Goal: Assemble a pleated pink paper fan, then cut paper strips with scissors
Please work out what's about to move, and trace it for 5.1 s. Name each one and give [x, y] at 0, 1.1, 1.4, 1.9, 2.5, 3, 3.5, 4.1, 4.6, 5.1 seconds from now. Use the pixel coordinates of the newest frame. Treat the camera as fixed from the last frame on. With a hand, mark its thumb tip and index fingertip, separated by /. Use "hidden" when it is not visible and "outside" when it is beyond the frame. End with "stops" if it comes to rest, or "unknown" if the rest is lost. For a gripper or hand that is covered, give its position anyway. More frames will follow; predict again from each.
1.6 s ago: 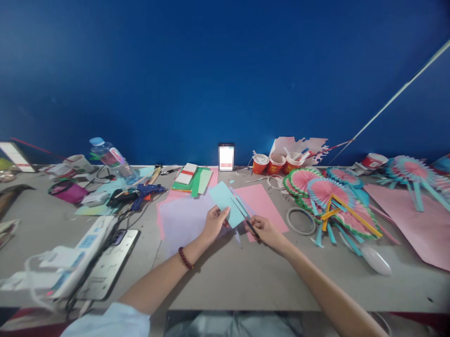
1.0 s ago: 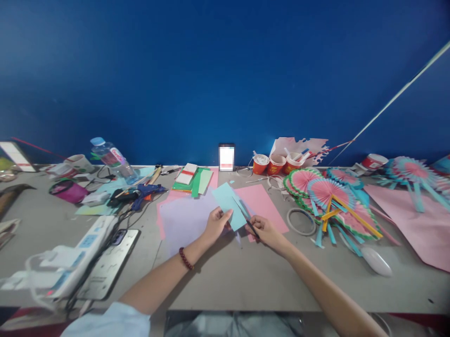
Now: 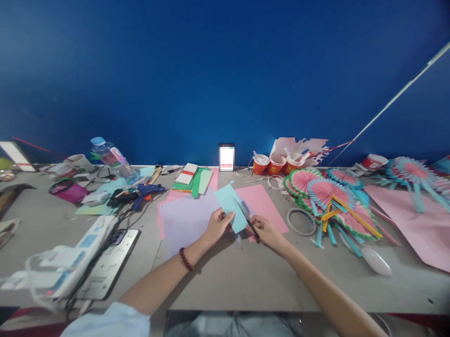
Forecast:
light blue paper sheet: [231, 207] [232, 208] [232, 208] [233, 209] [234, 210] [235, 211] [235, 211] [237, 213] stops
left hand: [236, 212]/[232, 217] [239, 214]/[235, 218] [239, 214]/[235, 219] [239, 215]/[236, 218] [240, 216]/[237, 219] [240, 216]/[238, 220] [241, 218]/[237, 221] [243, 222]/[241, 227] stops

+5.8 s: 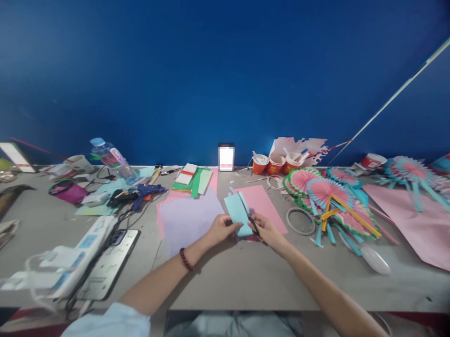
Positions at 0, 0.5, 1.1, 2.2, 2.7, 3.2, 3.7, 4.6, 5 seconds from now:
light blue paper sheet: [238, 213] [231, 207] [223, 202] [219, 200] stops
left hand: [243, 224]/[241, 229] [234, 212]/[232, 217] [228, 206]/[226, 211] [224, 202]/[221, 209] stops
right hand: [245, 222]/[251, 225] [250, 216]/[253, 222] [252, 215]/[253, 223] [243, 229]/[249, 232] stops

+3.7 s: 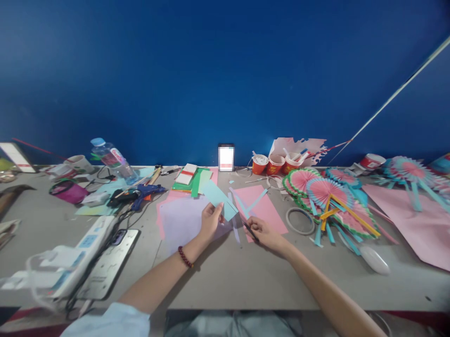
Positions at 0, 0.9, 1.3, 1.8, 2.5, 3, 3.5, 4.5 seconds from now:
light blue paper sheet: [219, 199] [219, 200] [219, 201] [219, 200] [223, 203] [228, 208] stops
left hand: [225, 203]/[221, 209] [223, 202]/[222, 209] [223, 202]/[221, 209] [223, 202]/[221, 209] [227, 205]/[225, 212] [234, 211]/[231, 218] stops

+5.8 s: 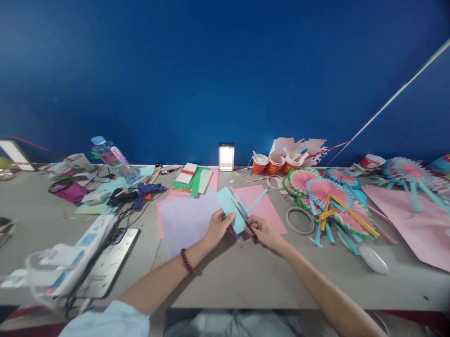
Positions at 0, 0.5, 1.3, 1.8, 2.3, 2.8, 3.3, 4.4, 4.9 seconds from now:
black-handled scissors: [248, 225] [248, 224] [248, 223] [248, 223] [248, 223] [248, 223] [249, 224] [249, 223] [253, 212]
light blue paper sheet: [231, 210] [235, 214] [235, 215] [235, 215] [234, 215] [234, 215] [239, 222] [240, 222] [235, 213]
left hand: [238, 213]/[233, 218] [243, 218]/[239, 222] [243, 219]/[239, 224] [243, 219]/[238, 225] [243, 219]/[238, 225] [243, 219]/[238, 225] [247, 225]/[244, 230] [247, 225]/[244, 230] [243, 218]/[239, 221]
right hand: [241, 228]/[250, 229] [241, 226]/[249, 228] [242, 226]/[249, 228] [242, 227]/[248, 229] [241, 227]/[248, 229] [242, 227]/[249, 228] [242, 226]/[250, 228] [242, 225]/[250, 227] [250, 214]/[254, 220]

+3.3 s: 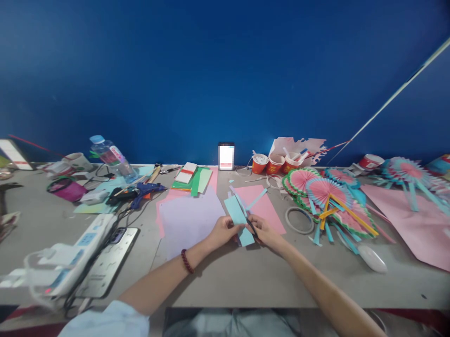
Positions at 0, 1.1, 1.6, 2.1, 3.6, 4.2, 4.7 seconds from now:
black-handled scissors: [249, 223] [249, 222] [253, 212] [255, 209] [276, 203] stops
light blue paper sheet: [239, 221] [239, 221] [234, 213] [212, 185] [193, 184] stops
light blue paper strip: [244, 207] [244, 207] [244, 207] [244, 207] [242, 198] [237, 195] [225, 198]
light blue paper strip: [257, 199] [257, 199] [257, 199] [257, 199] [259, 196] [254, 197] [237, 198]
light blue paper strip: hidden hidden [231, 192] [231, 192] [231, 192] [231, 193] [222, 194]
lavender paper strip: hidden hidden hidden [235, 223] [235, 223] [238, 234] [235, 225]
left hand: [247, 225]/[244, 230] [247, 225]/[244, 229] [243, 217]/[239, 220] [215, 191]/[210, 187] [257, 232]/[259, 217] [246, 214]/[247, 215] [227, 215]/[230, 216]
right hand: [241, 225]/[249, 227] [242, 224]/[250, 226] [250, 213]/[253, 219] [251, 213]/[256, 217] [277, 207]/[280, 208] [279, 207]/[276, 204] [278, 208]/[275, 203]

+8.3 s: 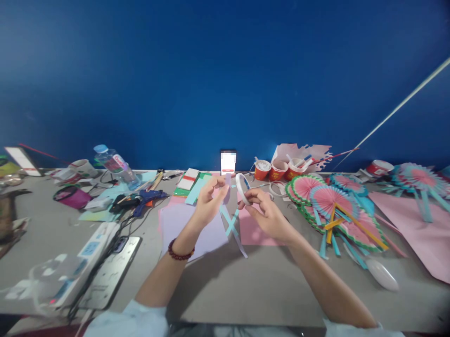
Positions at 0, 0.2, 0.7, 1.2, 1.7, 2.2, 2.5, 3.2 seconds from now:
lavender paper strip: [227, 188] [227, 189] [232, 189] [233, 189] [223, 182] [221, 184] [234, 196] [241, 199]
thin white tape roll: [243, 190] [242, 191] [244, 192] [247, 204] [252, 205] [256, 216] [258, 219] [260, 218]
left hand: [228, 186]/[230, 189] [229, 185]/[232, 186] [233, 187]/[235, 187] [236, 188]/[235, 192] [225, 180]/[222, 181] [225, 180]/[223, 187] [240, 191]/[237, 192] [241, 197]/[245, 203]
right hand: [246, 205]/[244, 199] [245, 206]/[243, 201] [246, 203]/[245, 193] [244, 198]/[244, 195] [248, 194]/[247, 191] [247, 200]/[246, 202] [244, 203]/[244, 206] [246, 202]/[246, 209]

